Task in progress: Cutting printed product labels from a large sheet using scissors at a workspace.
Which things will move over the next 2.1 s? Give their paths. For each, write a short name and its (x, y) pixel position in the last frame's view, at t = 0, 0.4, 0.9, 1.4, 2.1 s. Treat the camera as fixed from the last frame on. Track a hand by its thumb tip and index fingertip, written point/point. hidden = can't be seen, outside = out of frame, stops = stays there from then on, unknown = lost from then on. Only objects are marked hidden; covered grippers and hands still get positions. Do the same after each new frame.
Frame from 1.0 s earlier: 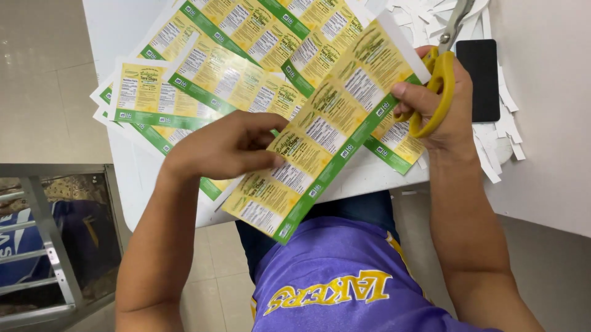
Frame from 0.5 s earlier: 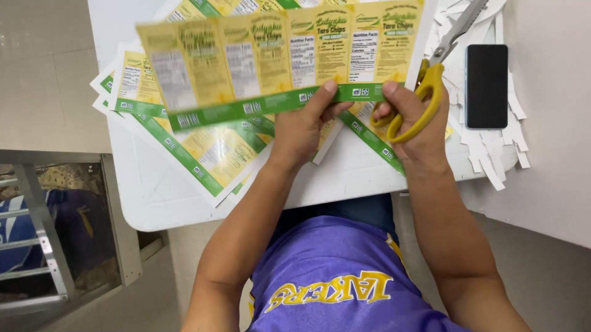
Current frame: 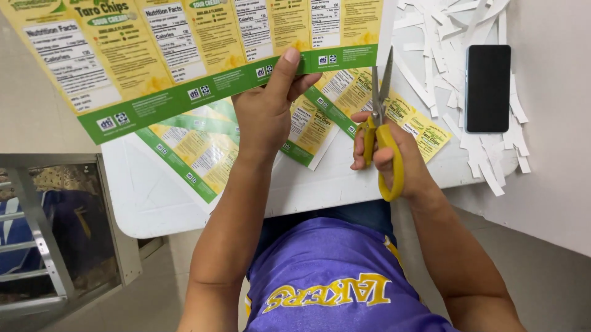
yellow and green label strip: (231, 39) (240, 57) (241, 59) stops
yellow-handled scissors: (380, 124) (383, 114) stops
left hand: (296, 54)/(290, 45) (304, 65)/(304, 64) stops
right hand: (387, 157)/(353, 118) (388, 147)/(355, 111) (387, 147)/(357, 112) (386, 147)/(358, 113) (379, 146)/(360, 115)

